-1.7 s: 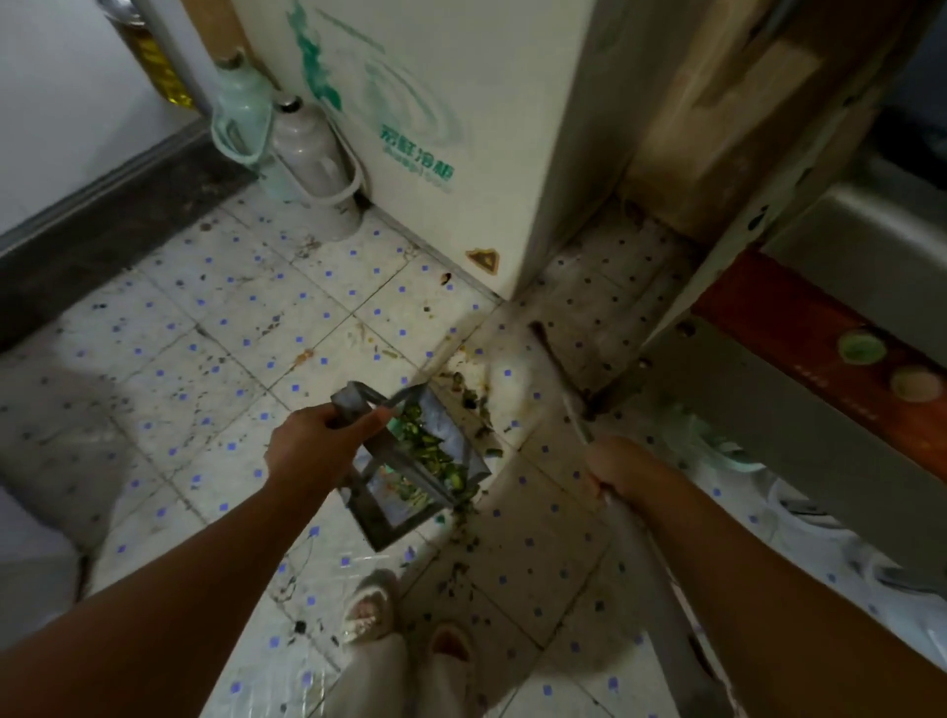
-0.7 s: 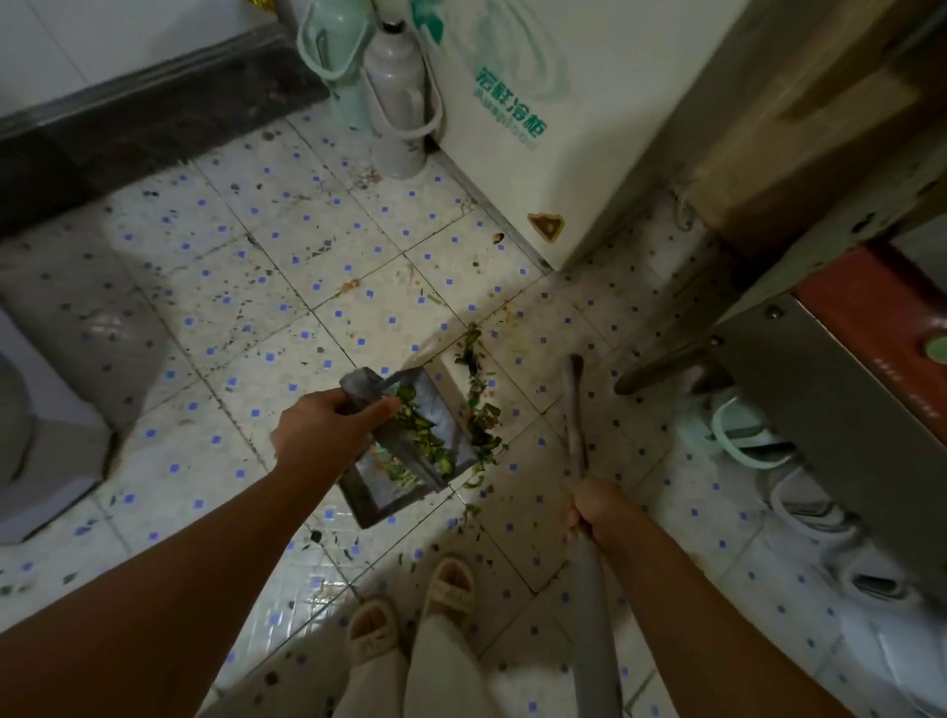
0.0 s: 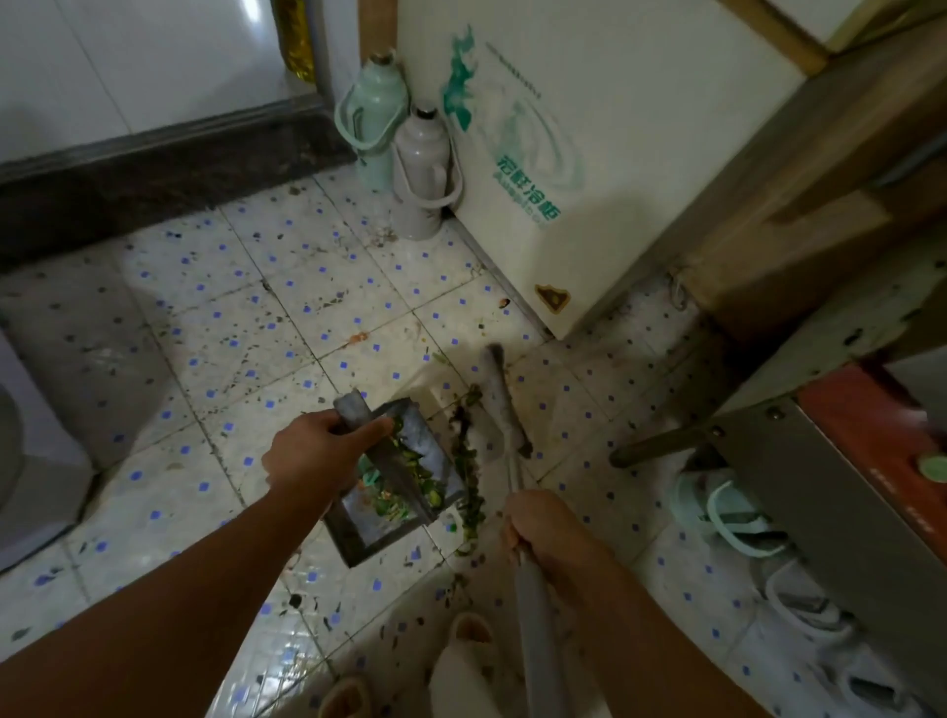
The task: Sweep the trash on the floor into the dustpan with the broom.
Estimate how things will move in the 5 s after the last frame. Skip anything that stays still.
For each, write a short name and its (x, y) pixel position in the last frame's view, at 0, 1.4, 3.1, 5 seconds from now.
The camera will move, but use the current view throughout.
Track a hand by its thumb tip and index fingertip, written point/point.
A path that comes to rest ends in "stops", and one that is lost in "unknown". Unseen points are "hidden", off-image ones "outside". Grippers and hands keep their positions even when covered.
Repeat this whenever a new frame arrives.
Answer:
gray long-handled dustpan: (394, 480) (502, 315) (505, 479) (386, 396)
gray broom: (516, 481) (560, 318) (602, 494) (436, 304)
pile of green vegetable scraps: (468, 474) (456, 497) stops
left hand: (391, 412)/(368, 438) (487, 283)/(469, 307) (483, 439)/(463, 461) (347, 378)/(342, 399)
right hand: (509, 506)/(502, 516) (566, 347)/(573, 350) (622, 515)/(608, 511) (444, 317)/(446, 313)

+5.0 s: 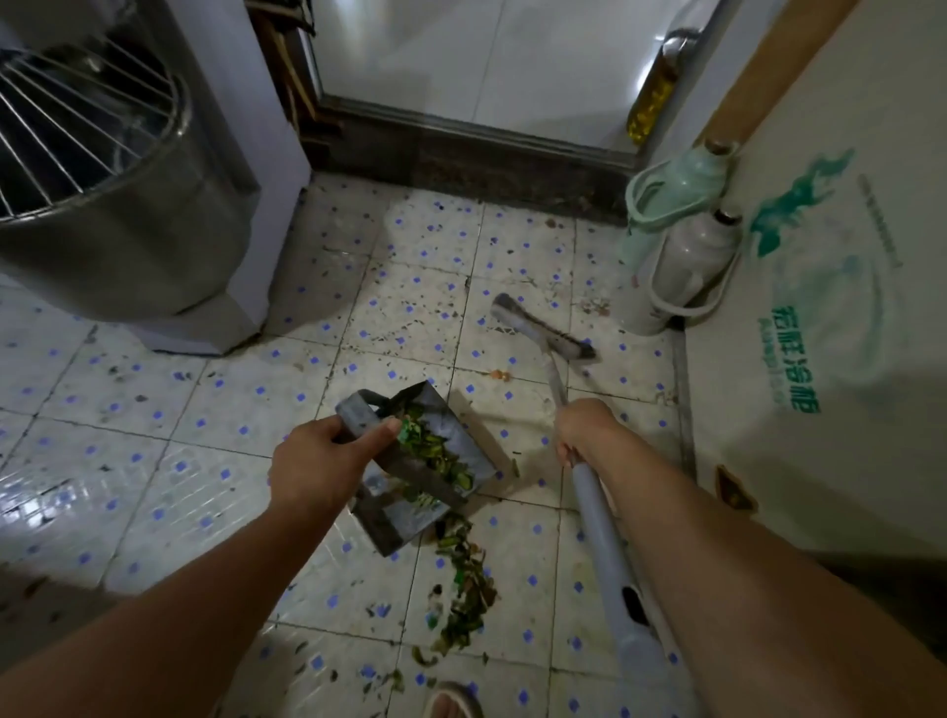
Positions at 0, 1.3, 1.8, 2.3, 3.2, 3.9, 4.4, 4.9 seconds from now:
gray long-handled dustpan: (419, 463) outside outside outside outside outside outside outside
gray broom: (562, 407) outside outside outside outside outside outside outside
pile of green vegetable scraps: (463, 585) (463, 585) (463, 585) (438, 696) outside stops
left hand: (395, 414)/(379, 429) outside outside outside outside outside outside outside
right hand: (562, 427)/(563, 426) outside unknown

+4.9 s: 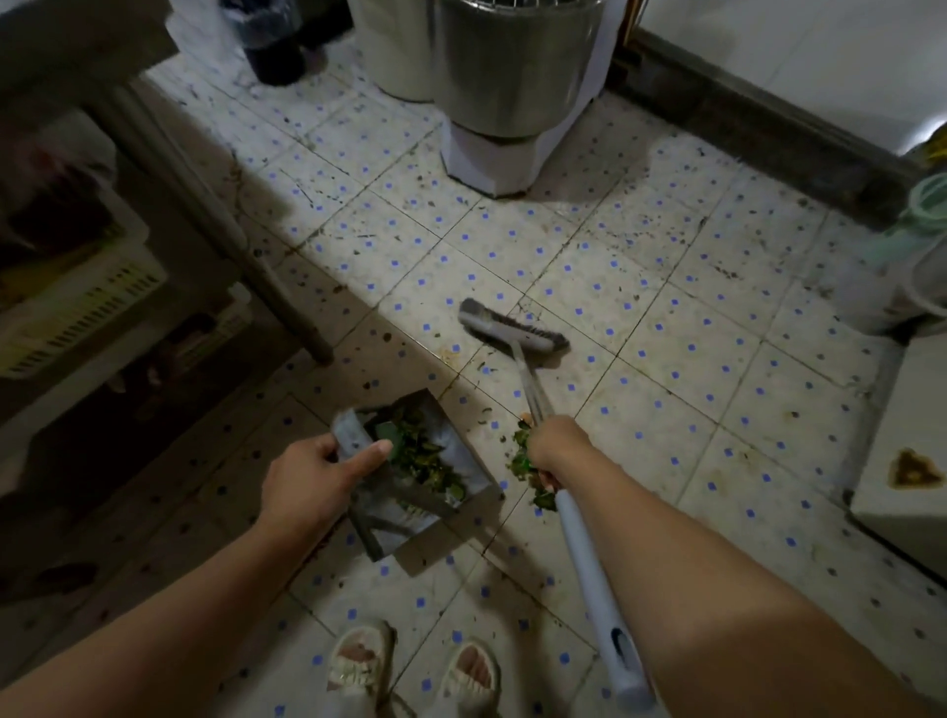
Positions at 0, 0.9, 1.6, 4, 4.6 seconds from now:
gray long-handled dustpan: (413, 472) (323, 629) (355, 598) (475, 559) (469, 579)
gray broom: (542, 417) (559, 688) (504, 646) (581, 643) outside
pile of green vegetable scraps: (530, 462) (497, 538) (477, 516) (542, 506) (527, 565)
left hand: (388, 438)/(373, 456) (320, 549)/(295, 568) (355, 547)/(327, 562) (502, 475)/(474, 489) (502, 489)/(476, 512)
right hand: (534, 441)/(535, 445) outside (472, 695)/(494, 684) (573, 690)/(578, 702) outside

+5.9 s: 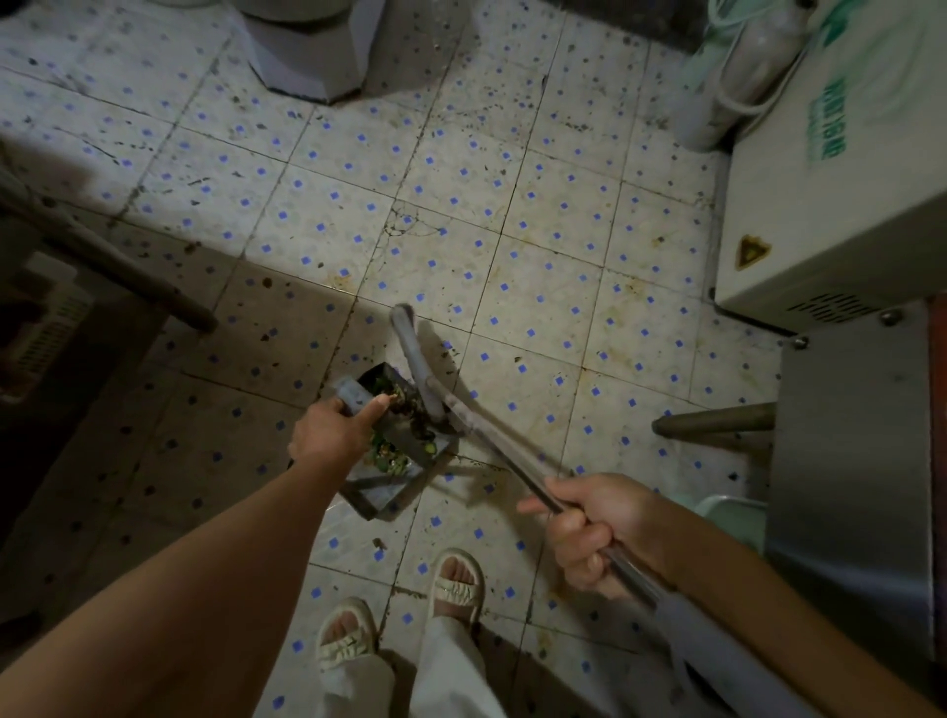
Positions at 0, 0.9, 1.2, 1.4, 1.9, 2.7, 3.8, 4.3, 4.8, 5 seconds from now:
gray long-handled dustpan: (394, 444) (381, 474) (374, 479) (362, 486) (275, 563) (177, 638) (95, 686) (150, 714) (188, 663) (198, 646)
gray broom: (525, 474) (484, 506) (491, 479) (475, 458) (382, 540) (243, 637) (349, 592) (451, 640) (377, 676) (379, 668)
pile of green vegetable scraps: (408, 420) (387, 460) (382, 451) (366, 456) (290, 529) (206, 597) (117, 645) (173, 676) (199, 627) (210, 609)
left hand: (385, 391)/(366, 420) (371, 413)/(354, 445) (361, 438)/(344, 472) (341, 463)/(325, 494) (228, 547)/(227, 574) (91, 680)/(79, 717) outside (62, 692)/outside (135, 624)/(133, 664) (155, 604)/(154, 641)
right hand: (542, 480)/(519, 504) (507, 512)/(493, 537) (504, 481)/(497, 509) (490, 464)/(484, 493) (404, 546)/(390, 588) (245, 663)/(232, 700) (367, 637)/(376, 600) (472, 705)/(460, 683) (380, 705)/outside (390, 687)/outside

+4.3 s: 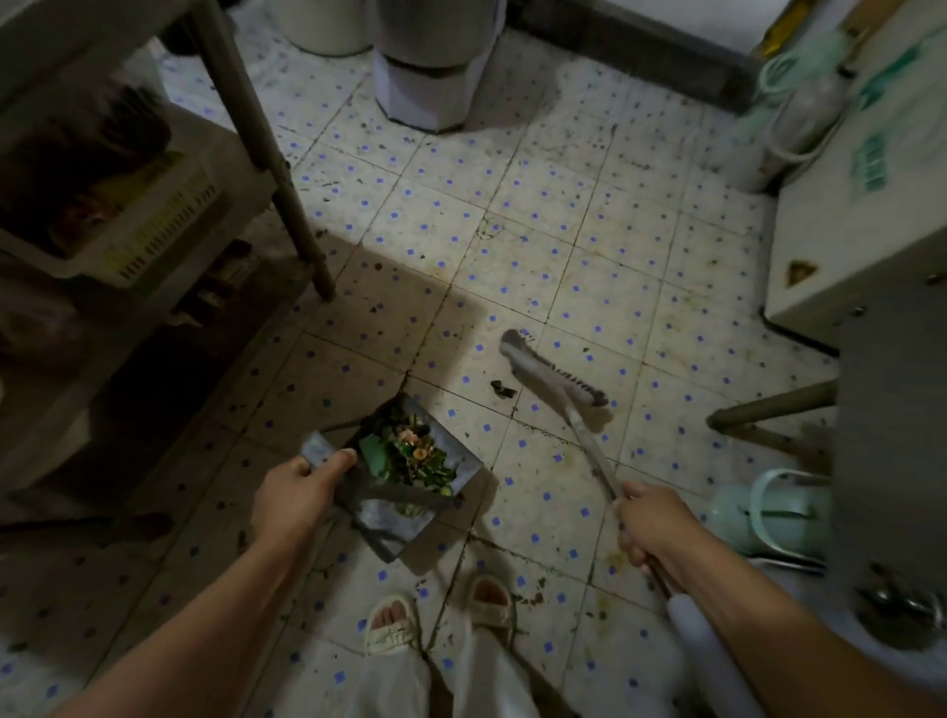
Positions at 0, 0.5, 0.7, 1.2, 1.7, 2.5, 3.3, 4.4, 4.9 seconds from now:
gray long-handled dustpan: (400, 474) (412, 457) (416, 450) (467, 432) (488, 420) (490, 415) (507, 398) (504, 402) (499, 395)
gray broom: (601, 466) (547, 484) (553, 472) (601, 454) (590, 430) (613, 402) (610, 387) (629, 386) (612, 396)
pile of green vegetable scraps: (414, 452) (420, 434) (424, 426) (468, 427) (494, 427) (495, 418) (506, 396) (502, 401) (492, 393)
left hand: (350, 444)/(349, 473) (381, 422)/(375, 452) (393, 412)/(384, 443) (465, 390)/(453, 405) (502, 389)/(487, 401) (496, 368)/(478, 382) (505, 336)/(492, 358) (505, 344)/(488, 364) (496, 337)/(479, 352)
right hand: (621, 506)/(605, 501) (543, 512)/(546, 510) (556, 493)/(556, 499) (600, 483)/(603, 479) (586, 437)/(590, 444) (618, 402)/(612, 410) (618, 392)/(598, 403) (640, 396)/(626, 402) (621, 410)/(598, 420)

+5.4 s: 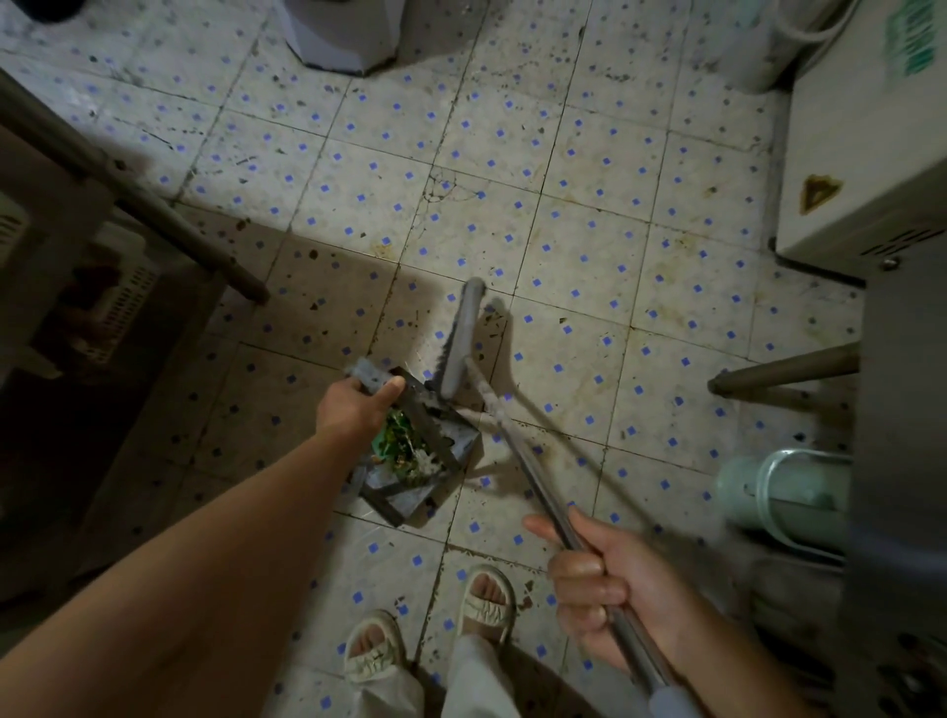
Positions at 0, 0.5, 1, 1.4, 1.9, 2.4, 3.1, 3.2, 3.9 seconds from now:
gray long-handled dustpan: (413, 444) (410, 447) (397, 447) (397, 447) (381, 457) (355, 472) (339, 516) (335, 526) (214, 716)
gray broom: (533, 474) (534, 477) (525, 467) (513, 485) (523, 476) (492, 496) (458, 589) (464, 596) outside
pile of green vegetable scraps: (401, 443) (401, 446) (386, 449) (387, 446) (378, 463) (353, 477) (334, 529) (329, 538) (219, 667)
left hand: (403, 374)/(387, 395) (396, 375)/(381, 398) (376, 370)/(360, 392) (374, 366)/(361, 391) (358, 376)/(341, 405) (320, 390)/(306, 415) (317, 464)/(303, 487) (315, 478)/(304, 496) (169, 686)/(171, 701)
right hand: (560, 501)/(522, 517) (548, 522)/(534, 530) (531, 493)/(512, 512) (527, 539)/(518, 551) (525, 515)/(511, 526) (498, 542)/(488, 564) (470, 643)/(467, 681) (470, 649)/(464, 689) outside

